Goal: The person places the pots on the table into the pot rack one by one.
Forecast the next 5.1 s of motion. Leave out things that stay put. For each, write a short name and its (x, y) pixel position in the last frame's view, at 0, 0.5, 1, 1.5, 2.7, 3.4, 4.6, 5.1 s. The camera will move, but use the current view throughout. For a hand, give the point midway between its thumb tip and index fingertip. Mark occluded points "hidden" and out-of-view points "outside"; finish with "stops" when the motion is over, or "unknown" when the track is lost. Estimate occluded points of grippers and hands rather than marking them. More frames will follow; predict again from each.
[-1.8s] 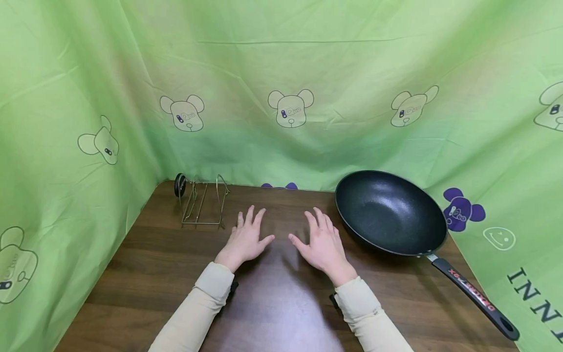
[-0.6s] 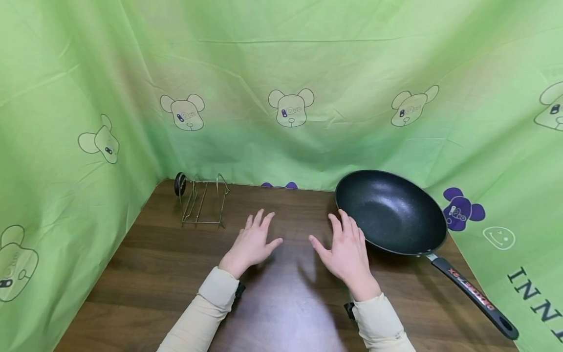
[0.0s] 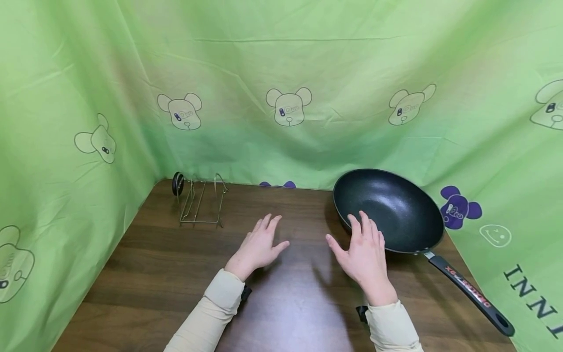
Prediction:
left hand: (300, 228) (305, 233) (316, 241) (325, 246) (340, 255) (352, 261) (360, 265) (365, 264)
right hand: (354, 227) (369, 226) (388, 233) (404, 241) (458, 273) (486, 297) (470, 300) (455, 299)

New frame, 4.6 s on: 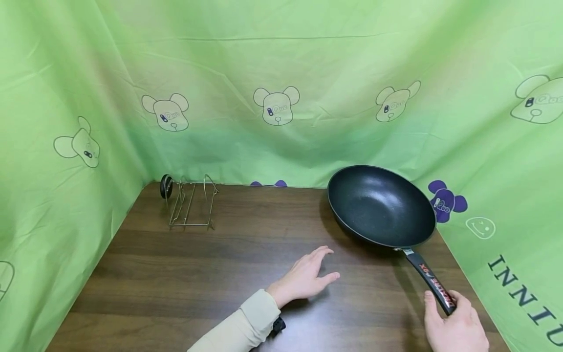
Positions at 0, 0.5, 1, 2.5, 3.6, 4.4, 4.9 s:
left hand: (351, 262) (356, 261) (362, 261) (388, 260) (398, 256) (403, 257) (406, 255)
right hand: (457, 292) (443, 291) (426, 286) (391, 281) (376, 285) (374, 283) (380, 283)

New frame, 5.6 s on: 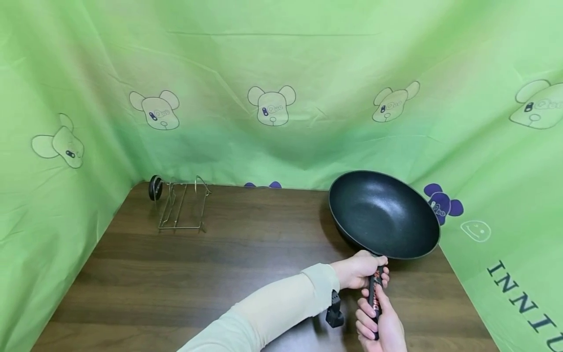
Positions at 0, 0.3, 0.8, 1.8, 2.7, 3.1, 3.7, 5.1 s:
black wok with long handle: (384, 215) (384, 215) (385, 215) (385, 216) (392, 213) (399, 210) (403, 206) (402, 197)

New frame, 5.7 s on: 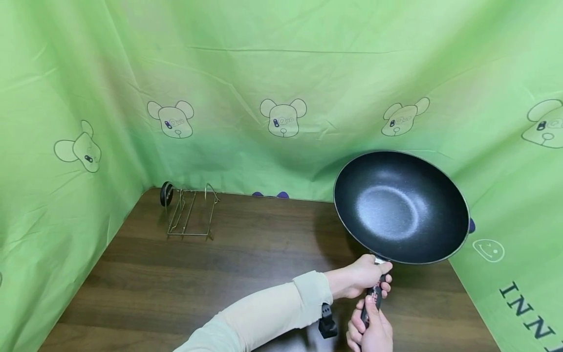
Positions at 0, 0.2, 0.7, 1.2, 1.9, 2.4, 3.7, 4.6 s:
black wok with long handle: (402, 207) (400, 207) (400, 203) (402, 200) (399, 199) (391, 198) (380, 190) (370, 181)
left hand: (405, 266) (404, 266) (402, 265) (402, 267) (401, 266) (393, 265) (384, 261) (376, 258)
right hand: (379, 300) (377, 300) (376, 298) (376, 298) (374, 297) (367, 292) (357, 291) (350, 290)

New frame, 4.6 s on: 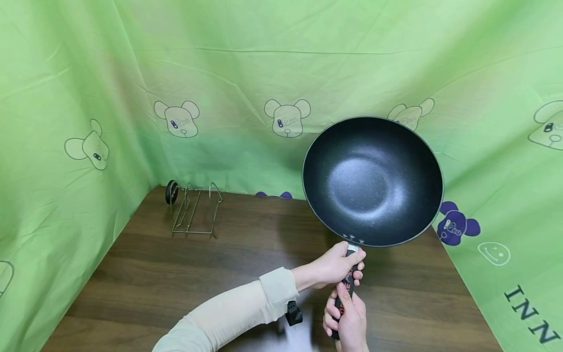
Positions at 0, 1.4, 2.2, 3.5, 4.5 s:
black wok with long handle: (373, 182) (345, 172) (328, 168) (316, 166) (297, 163)
left hand: (378, 258) (359, 246) (347, 241) (340, 238) (322, 232)
right hand: (352, 290) (335, 281) (326, 278) (320, 275) (305, 272)

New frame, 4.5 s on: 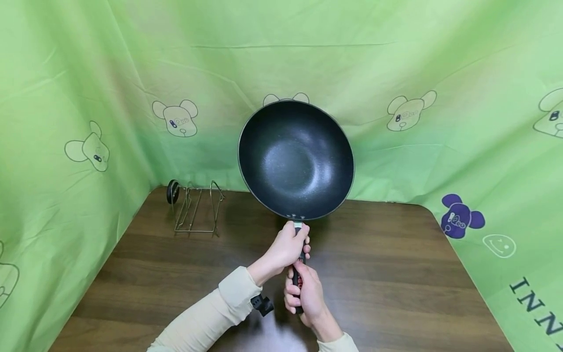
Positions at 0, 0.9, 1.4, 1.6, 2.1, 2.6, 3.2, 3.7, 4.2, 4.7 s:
black wok with long handle: (296, 160) (284, 160) (280, 158) (279, 156) (276, 157) (275, 159) (271, 158) (266, 158) (263, 157) (258, 156)
left hand: (323, 229) (310, 229) (308, 227) (307, 226) (305, 228) (305, 228) (303, 229) (298, 228) (296, 228) (294, 226)
right hand: (307, 269) (297, 266) (295, 265) (295, 265) (294, 266) (293, 266) (291, 265) (289, 265) stops

